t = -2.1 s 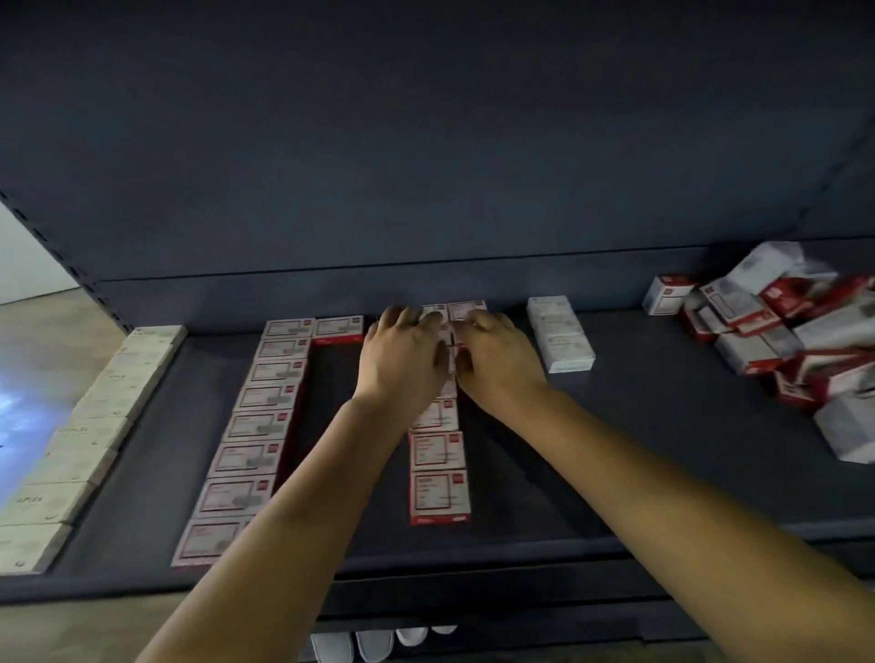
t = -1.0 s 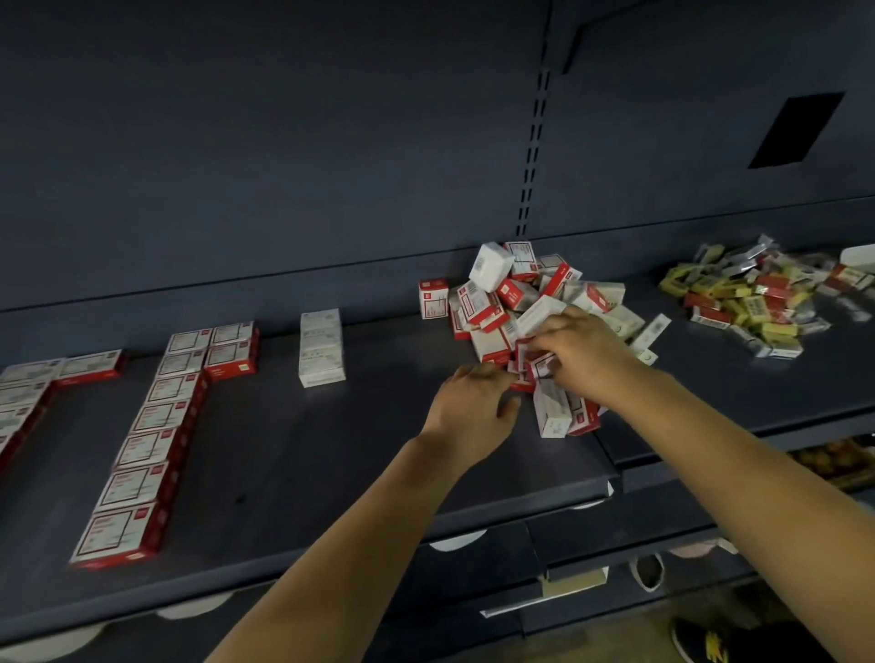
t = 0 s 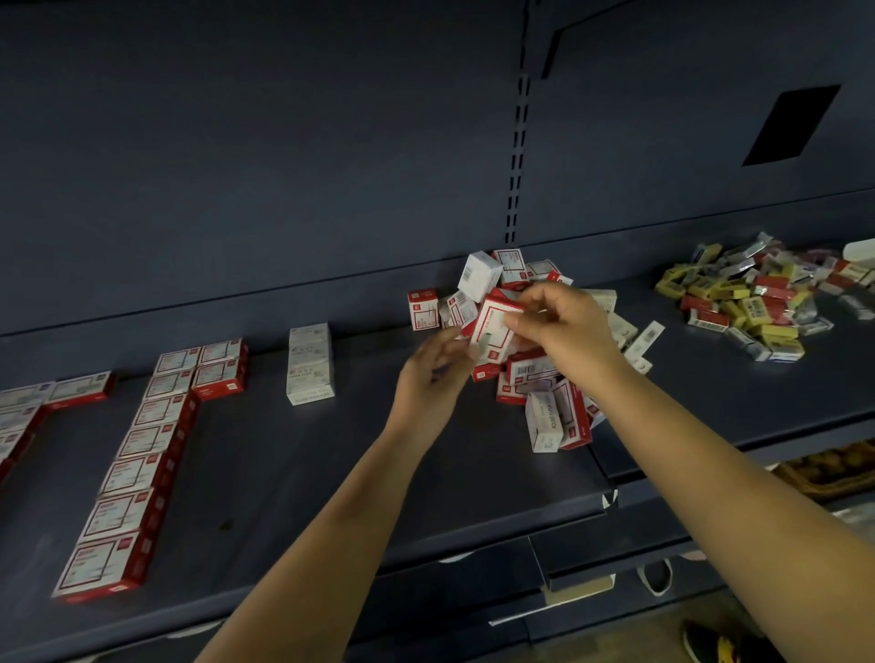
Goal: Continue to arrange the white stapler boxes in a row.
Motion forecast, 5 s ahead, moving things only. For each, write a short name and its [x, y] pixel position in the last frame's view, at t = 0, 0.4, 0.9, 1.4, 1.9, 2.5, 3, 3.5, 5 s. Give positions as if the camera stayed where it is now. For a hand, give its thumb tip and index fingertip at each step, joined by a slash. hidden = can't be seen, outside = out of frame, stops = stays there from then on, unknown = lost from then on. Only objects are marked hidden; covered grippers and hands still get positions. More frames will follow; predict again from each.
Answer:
red and white staple box: [495, 328] [464, 336] [433, 351] [399, 403] [325, 374] [24, 445] outside [15, 426] outside
left hand: [478, 347]/[471, 330] [432, 346]/[432, 329] [398, 340]/[402, 321] [417, 346]/[409, 317] [308, 382]/[312, 364] [26, 442]/[30, 430] outside outside [40, 437]/[46, 389]
right hand: [502, 317]/[506, 310] [486, 334]/[484, 332] [474, 332]/[457, 338] [414, 375]/[410, 381] [358, 376]/[349, 375] [68, 466]/[63, 400] [23, 455]/[26, 414] [52, 429]/[61, 406] [39, 442]/[40, 385]

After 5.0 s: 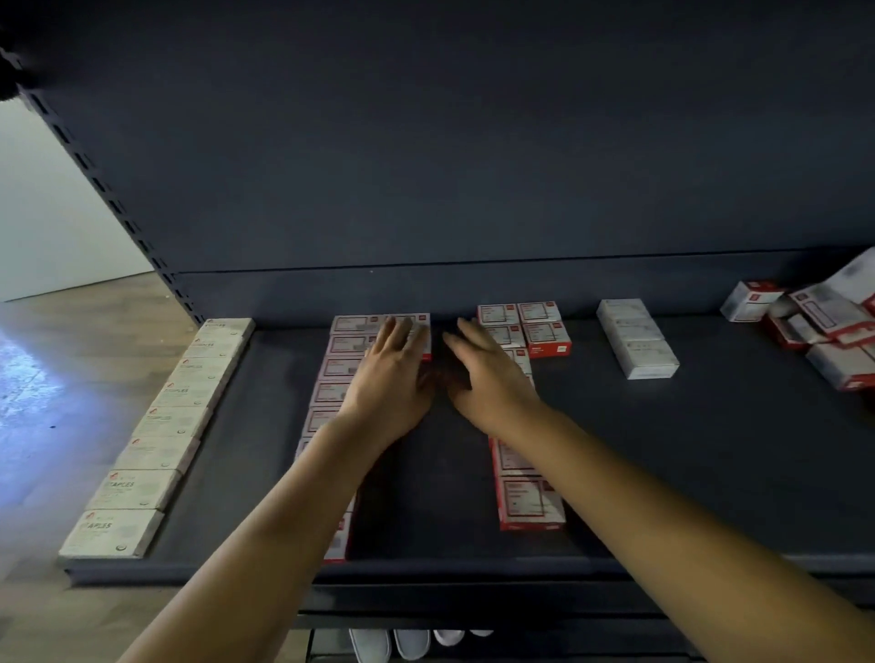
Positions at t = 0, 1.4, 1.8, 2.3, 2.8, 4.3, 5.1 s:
red and white staple box: outside outside outside outside outside [803, 409] [429, 389]
left hand: [435, 368]/[424, 323] outside outside outside outside [799, 423]/[783, 378] [428, 401]/[430, 377]
right hand: [445, 372]/[440, 319] outside outside outside outside [818, 387]/[836, 374] [491, 388]/[481, 380]

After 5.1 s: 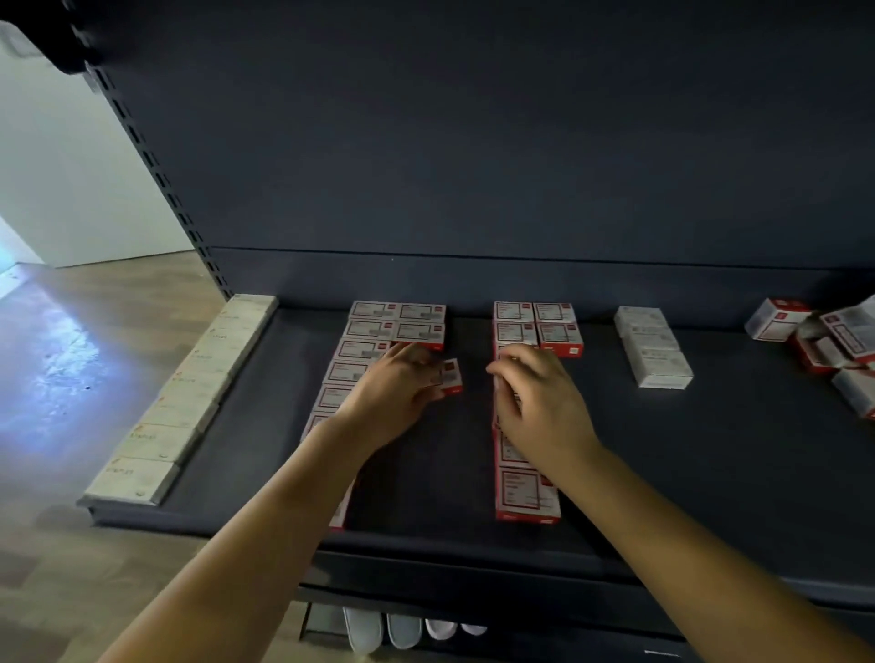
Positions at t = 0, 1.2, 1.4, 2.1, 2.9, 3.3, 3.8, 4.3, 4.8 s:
red and white staple box: [440, 377] [432, 356] [415, 354] stops
left hand: [438, 388]/[442, 365] [434, 369]/[445, 336] [498, 391]/[507, 349] [803, 456]/[775, 439] outside outside outside outside outside
right hand: [500, 379]/[491, 372] [488, 390]/[480, 374] [535, 411]/[522, 383] [845, 451]/[820, 419] outside outside outside outside outside

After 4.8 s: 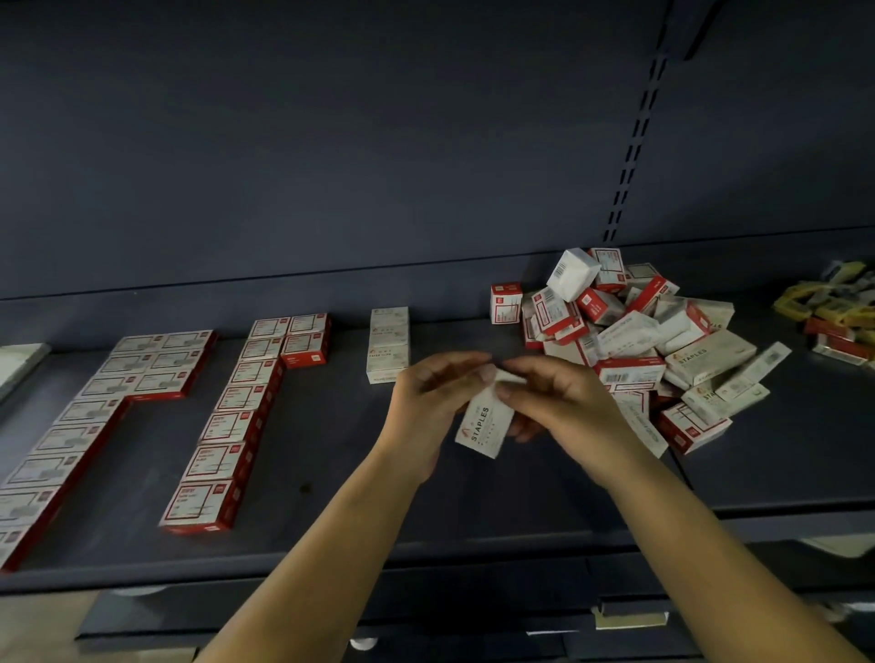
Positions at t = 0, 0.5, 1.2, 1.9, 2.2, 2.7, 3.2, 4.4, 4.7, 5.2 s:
white staples box: [489, 413] [442, 381] [198, 422] [50, 426] [4, 414] outside [70, 354] stops
left hand: [488, 373]/[492, 358] [429, 385]/[429, 362] [168, 425]/[191, 402] outside/[5, 425] outside outside [46, 358]/[71, 340] [2, 356]/[25, 357] outside/[16, 401] [190, 412]/[211, 387]
right hand: [495, 386]/[487, 371] [465, 378]/[458, 369] [209, 454]/[212, 389] [42, 449]/[59, 393] outside/[13, 381] outside [11, 368]/[24, 325] [7, 391]/[31, 358] [27, 406]/[50, 372] [227, 420]/[233, 383]

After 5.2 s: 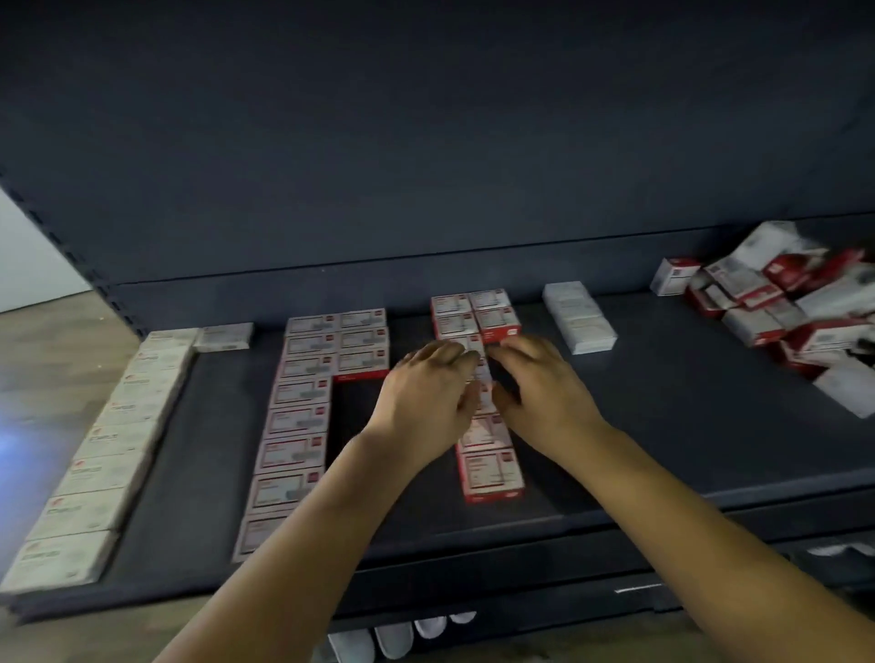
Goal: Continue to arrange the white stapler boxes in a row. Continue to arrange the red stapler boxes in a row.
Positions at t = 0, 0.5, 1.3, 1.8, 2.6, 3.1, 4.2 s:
small white paper clip box: [837, 297] [837, 297] [819, 300] [790, 313] [724, 340] [698, 355] [692, 375]
left hand: [471, 383]/[474, 359] [663, 358]/[651, 344] [726, 345]/[712, 344] [732, 316]/[745, 336] [704, 365]/[692, 343] [685, 382]/[672, 345] [658, 382]/[656, 376]
right hand: [495, 390]/[489, 355] [704, 360]/[698, 334] [838, 312]/[816, 284] [818, 324]/[789, 300] [732, 365]/[742, 333] [719, 351]/[703, 345] [711, 361]/[689, 326]

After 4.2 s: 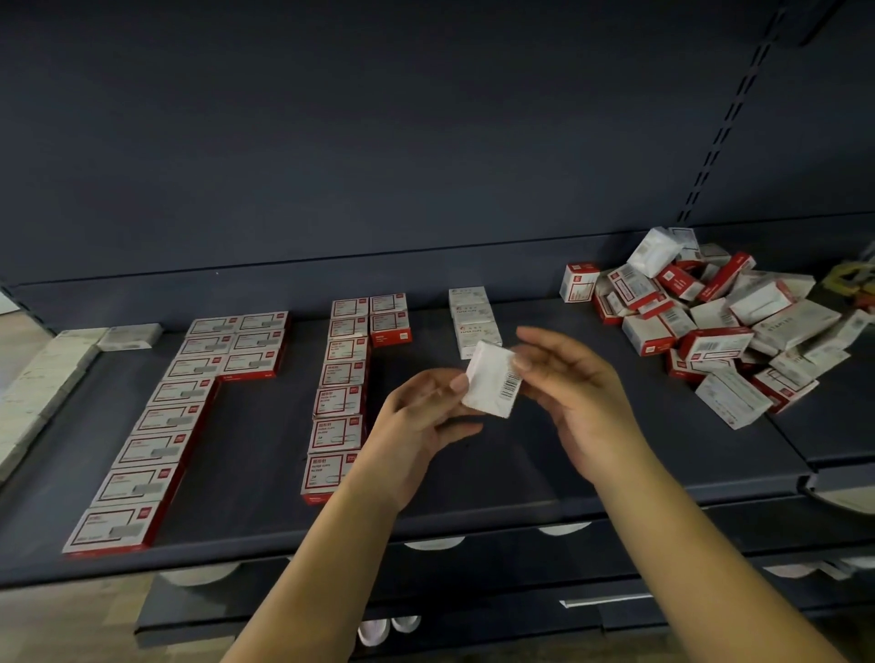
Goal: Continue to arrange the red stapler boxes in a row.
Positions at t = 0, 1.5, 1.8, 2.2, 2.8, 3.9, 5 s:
small white paper clip box: [491, 379] [457, 380] [450, 389] [451, 417] [492, 398] [484, 359] [525, 358]
white staples box: [733, 396] [733, 396] [733, 396] [733, 396] [733, 396] [733, 396] [743, 382]
left hand: [468, 385]/[482, 380] [453, 395]/[461, 362] [446, 387]/[449, 362] [468, 388]/[463, 375] [447, 395]/[453, 385] [477, 363]/[459, 337] [700, 410]/[689, 389]
right hand: [517, 365]/[512, 330] [481, 402]/[474, 355] [495, 383]/[485, 382] [460, 405]/[463, 351] [495, 426]/[506, 381] [493, 375]/[496, 345] [717, 401]/[717, 356]

